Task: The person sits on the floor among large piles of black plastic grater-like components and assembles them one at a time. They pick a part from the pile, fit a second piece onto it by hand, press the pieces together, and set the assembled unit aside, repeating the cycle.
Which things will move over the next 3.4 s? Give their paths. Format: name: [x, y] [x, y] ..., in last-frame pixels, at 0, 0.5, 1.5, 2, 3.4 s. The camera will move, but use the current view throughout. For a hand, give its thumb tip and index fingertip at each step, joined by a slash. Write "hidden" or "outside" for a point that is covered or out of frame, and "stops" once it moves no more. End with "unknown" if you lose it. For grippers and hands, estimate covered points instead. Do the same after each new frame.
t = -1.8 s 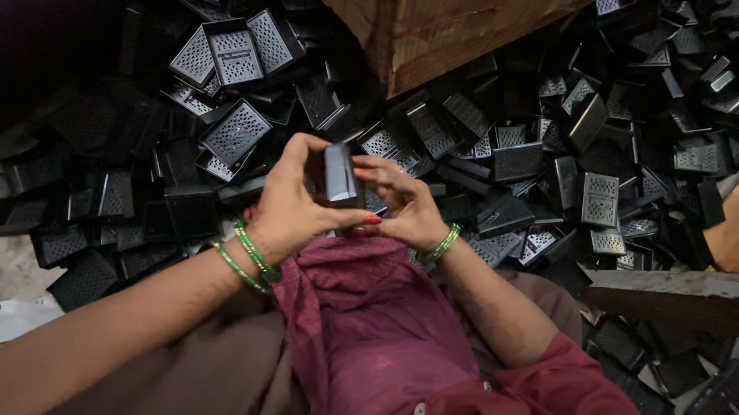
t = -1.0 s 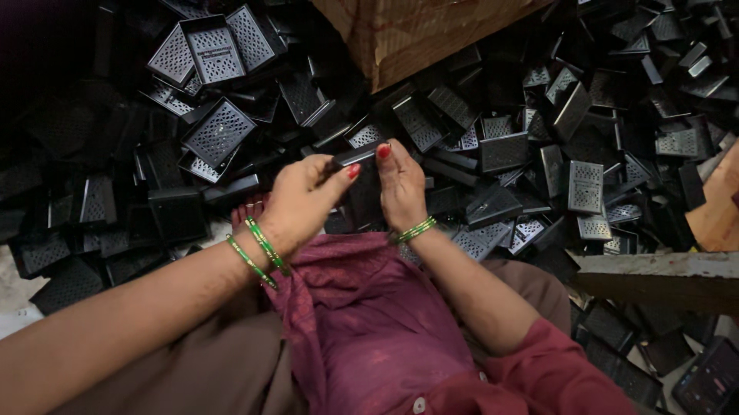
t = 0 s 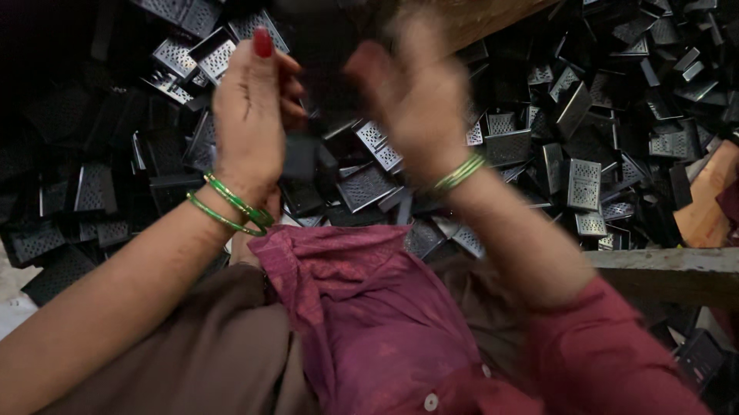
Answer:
black perforated plastic tray: hidden [291, 187] [317, 113] [298, 157] [357, 150]
left hand: [267, 59]/[285, 81] [284, 210]/[297, 175] [332, 143]/[333, 138] [299, 121]/[305, 148] [368, 188]/[350, 144]
right hand: [367, 45]/[393, 18] [420, 23]/[439, 15] [398, 172]/[402, 134] outside [384, 169]/[379, 123]

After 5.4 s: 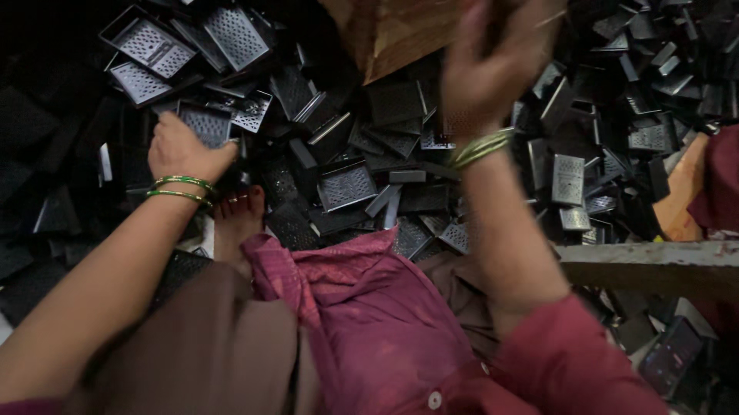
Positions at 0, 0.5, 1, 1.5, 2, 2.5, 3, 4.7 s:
black perforated plastic tray: [206, 127] [257, 147] [287, 128] [283, 129] [301, 146] [307, 147] [305, 147] hidden
black plastic grater plate: [331, 136] [323, 111] [324, 140] [336, 153] [315, 146] [322, 148] [322, 148] hidden
black perforated plastic tray: hidden hidden [232, 160] [232, 160] [232, 160] [232, 160] [232, 160] [214, 145]
left hand: [234, 144]/[172, 116] [284, 152]/[253, 132] [261, 88]/[311, 108] [252, 91]/[307, 113] [294, 129]/[298, 99] [304, 138]/[302, 95] [306, 139]/[304, 99] [231, 172]/[215, 167]
right hand: [436, 14]/[446, 9] [308, 117]/[335, 63] [319, 151]/[327, 108] [339, 130]/[330, 104] [318, 145]/[325, 105] [318, 156]/[329, 100] [321, 149]/[327, 99] unknown

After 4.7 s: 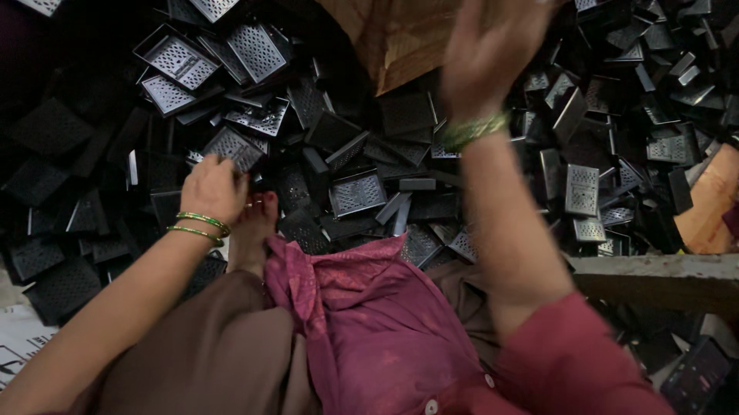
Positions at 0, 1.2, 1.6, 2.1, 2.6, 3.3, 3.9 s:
black perforated plastic tray: [232, 152] [292, 183] [282, 163] [296, 155] [297, 149] [296, 156] [297, 160]
black plastic grater plate: [331, 134] [304, 185] [288, 163] [303, 153] [303, 150] [306, 157] [306, 159]
left hand: [247, 178]/[233, 173] [283, 124]/[297, 163] [260, 118]/[298, 160] [273, 123]/[309, 129] [280, 132]/[298, 125] [259, 120]/[301, 117] [263, 126]/[297, 122]

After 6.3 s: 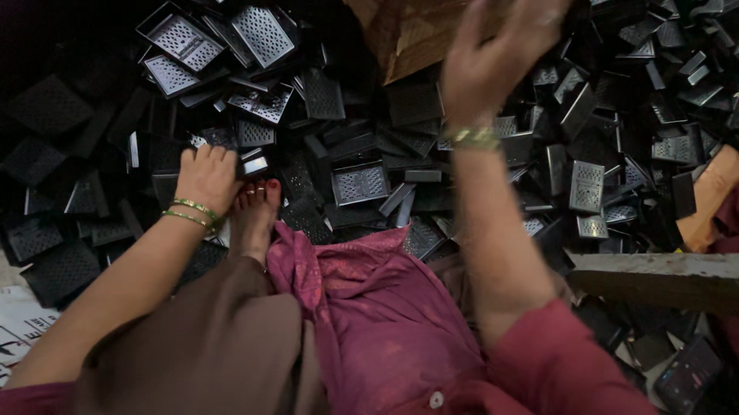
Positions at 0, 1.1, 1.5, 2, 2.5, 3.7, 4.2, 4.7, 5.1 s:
black perforated plastic tray: [215, 143] [358, 89] [390, 106] [395, 127] [457, 119] [399, 143] [562, 42] hidden hidden
black plastic grater plate: hidden [404, 140] [395, 145] [410, 127] [473, 117] [403, 143] [567, 42] hidden hidden
black perforated plastic tray: hidden hidden [194, 55] [194, 55] [194, 55] [194, 55] [194, 55] [184, 74] [300, 45]
left hand: [241, 184]/[233, 161] [346, 107]/[343, 76] [394, 127]/[381, 77] [389, 166]/[383, 96] [436, 168]/[451, 82] [407, 97]/[377, 99] [285, 84]/[258, 64] [186, 106]/[177, 96] [274, 72]/[274, 50]
right hand: outside [438, 128]/[368, 118] [423, 125]/[375, 110] [415, 138]/[394, 109] [437, 168]/[452, 100] [418, 154]/[408, 131] [511, 58]/[565, 24] unknown

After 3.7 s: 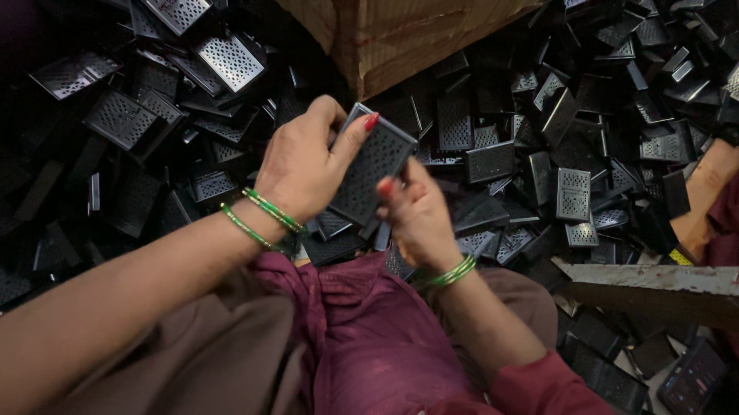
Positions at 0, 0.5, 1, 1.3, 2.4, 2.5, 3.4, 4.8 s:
black perforated plastic tray: [369, 167] [526, 59] hidden hidden hidden hidden hidden hidden
black plastic grater plate: [374, 167] [531, 59] hidden hidden hidden hidden hidden hidden
black perforated plastic tray: [120, 119] [120, 119] [136, 118] [206, 113] [347, 162] [350, 159] [354, 165] [358, 155]
black plastic grater plate: [390, 121] [390, 121] [390, 121] [378, 122] [380, 174] [382, 169] [367, 165] [360, 155]
left hand: [371, 123]/[343, 125] [254, 112]/[225, 93] [158, 138]/[149, 129] [236, 104]/[237, 81] [365, 129]/[344, 128] [368, 139]/[346, 143] [351, 187]/[354, 134] [344, 159]/[346, 142]
right hand: [389, 178]/[381, 152] [475, 77]/[528, 40] unknown

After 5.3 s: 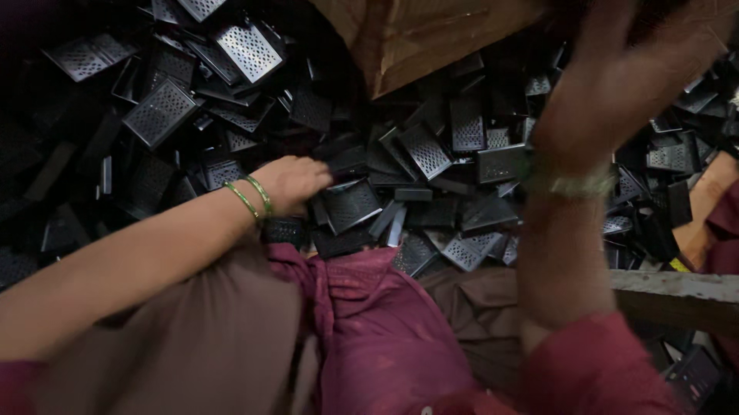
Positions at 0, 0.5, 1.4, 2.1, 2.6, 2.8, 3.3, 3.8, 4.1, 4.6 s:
black plastic grater plate: [352, 205] [352, 205] [346, 138] [339, 164] [372, 145] [350, 156] [347, 157] [352, 146] [357, 148] hidden
black perforated plastic tray: [318, 205] [327, 188] [317, 163] [323, 157] [328, 153] [338, 152] [340, 154] [350, 142] [357, 144] hidden
left hand: [315, 202]/[331, 179] [306, 204]/[314, 201] [331, 132]/[347, 144] [351, 181]/[356, 150] [335, 164]/[327, 115] [341, 165]/[339, 107] [342, 170]/[340, 110] [338, 146]/[339, 130] [342, 154]/[342, 130] [316, 229]/[359, 203]

